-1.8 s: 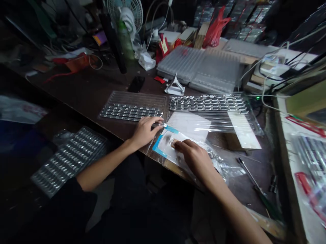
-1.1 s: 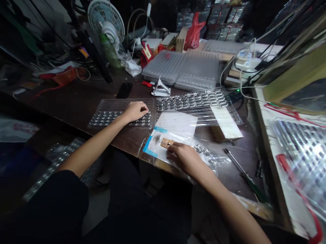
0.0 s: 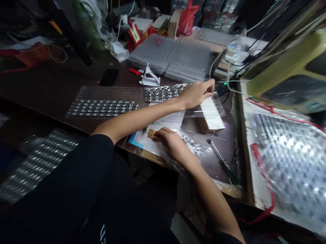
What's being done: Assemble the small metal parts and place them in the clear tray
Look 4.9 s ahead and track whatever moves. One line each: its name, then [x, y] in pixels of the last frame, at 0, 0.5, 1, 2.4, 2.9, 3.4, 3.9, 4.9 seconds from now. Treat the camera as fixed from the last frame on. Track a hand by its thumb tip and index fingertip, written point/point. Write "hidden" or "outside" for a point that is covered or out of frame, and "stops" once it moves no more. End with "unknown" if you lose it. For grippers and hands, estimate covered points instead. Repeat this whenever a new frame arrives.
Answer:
small shiny metal part: [210, 91] [150, 132] [152, 133] [147, 132] [150, 132] [157, 135] [157, 134] [135, 100]
left hand: [208, 96]/[209, 95] [152, 133]/[154, 132] [154, 134]/[155, 134] [146, 133]/[148, 131] [152, 132]/[153, 131] [159, 136]/[159, 135] [158, 134]/[158, 134] [136, 100]/[138, 99]
right hand: [159, 137]/[153, 137] [167, 128]/[161, 128] [161, 132]/[158, 133] [159, 136]/[155, 134] [175, 147]/[176, 145] [172, 144]/[172, 146] [175, 126]/[172, 126] [157, 136]/[152, 136]

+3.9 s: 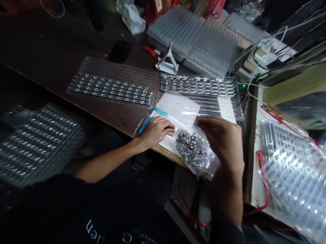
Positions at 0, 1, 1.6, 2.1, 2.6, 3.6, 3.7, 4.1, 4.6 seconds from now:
small shiny metal part: [172, 129] [151, 86] [148, 87] [147, 86] [148, 87] hidden hidden hidden hidden
small shiny metal part: hidden hidden hidden hidden hidden [168, 92] [167, 112] [166, 128] [166, 127]
left hand: [173, 129]/[174, 129] [153, 86]/[154, 85] [151, 88]/[151, 87] [150, 87]/[150, 87] [150, 88]/[150, 88] [166, 98]/[167, 96] [167, 111]/[169, 110] [168, 128]/[170, 128] [168, 128]/[171, 128]
right hand: [197, 124]/[193, 124] [171, 131]/[164, 130] [171, 131]/[167, 131] [180, 132]/[173, 131] [204, 140]/[200, 142] [189, 139]/[186, 141] [189, 140]/[186, 142] [187, 124]/[181, 123] [178, 127]/[172, 127]

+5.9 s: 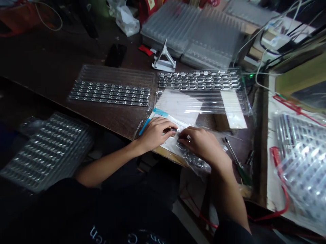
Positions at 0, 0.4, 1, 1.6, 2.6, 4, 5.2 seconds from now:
small shiny metal part: [174, 130] [173, 129] [171, 128] [140, 92] hidden hidden hidden
small shiny metal part: hidden hidden hidden hidden hidden [161, 116] [158, 122]
left hand: [175, 132]/[176, 130] [175, 131]/[175, 129] [173, 129]/[172, 128] [143, 92]/[146, 91] [78, 79]/[83, 75] [161, 115]/[165, 113] [159, 123]/[165, 119]
right hand: [181, 139]/[181, 137] [187, 133]/[181, 134] [184, 127]/[178, 126] [174, 131]/[164, 128] [186, 136]/[185, 138] [181, 127]/[176, 127] [178, 127]/[173, 127]

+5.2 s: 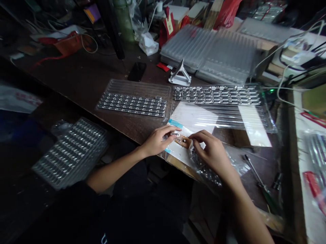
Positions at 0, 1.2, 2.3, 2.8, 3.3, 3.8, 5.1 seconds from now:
small shiny metal part: [174, 134] [181, 140] [179, 138] [173, 137] [188, 141] [188, 141] [157, 94]
left hand: [175, 135]/[182, 132] [184, 141]/[186, 139] [182, 140]/[182, 139] [174, 138]/[177, 136] [191, 143]/[190, 141] [189, 143]/[188, 143] [159, 96]/[160, 94]
right hand: [194, 140]/[188, 139] [194, 140]/[188, 139] [188, 141]/[183, 140] [198, 146]/[195, 145] [198, 151]/[196, 149] [202, 150]/[200, 151] [184, 143]/[182, 143]

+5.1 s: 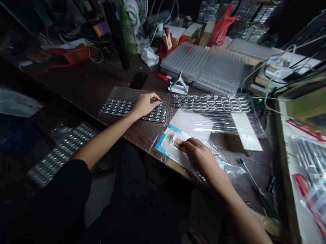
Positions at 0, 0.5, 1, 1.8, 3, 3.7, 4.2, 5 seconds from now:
clear plastic bag of tiny metal pieces: [216, 166] [216, 166] [216, 166] [216, 166] [210, 170] [221, 176] [215, 168] [212, 169]
left hand: [160, 102]/[161, 101] [163, 104]/[164, 104] [170, 125]/[172, 125] [189, 165]/[191, 157] [202, 182]/[196, 178] [221, 186]/[224, 164] [215, 180]/[209, 181] [218, 195]/[217, 176]
right hand: [183, 147]/[181, 147] [185, 147]/[182, 147] [186, 147]/[181, 146] [201, 149]/[192, 143] [209, 163]/[207, 163] [233, 177]/[222, 174] [235, 176]/[224, 174] [227, 171]/[215, 166]

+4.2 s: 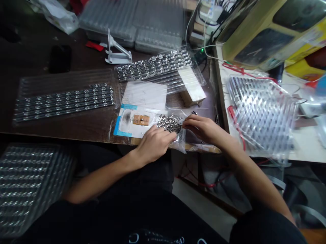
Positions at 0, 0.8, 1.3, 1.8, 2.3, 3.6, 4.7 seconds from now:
small shiny metal part: hidden hidden [134, 76] [133, 95] [136, 118] [137, 117] [138, 116]
left hand: [173, 137]/[170, 140] [173, 148]/[172, 134] [136, 80]/[136, 79] [133, 97]/[135, 94] [138, 119]/[139, 116] [140, 119]/[140, 117] [138, 117]/[139, 114]
right hand: [187, 126]/[181, 128] [179, 126]/[171, 126] [173, 125]/[173, 129] [161, 110]/[155, 113] [151, 113]/[146, 115] [156, 119]/[155, 120] [150, 116]/[147, 117]

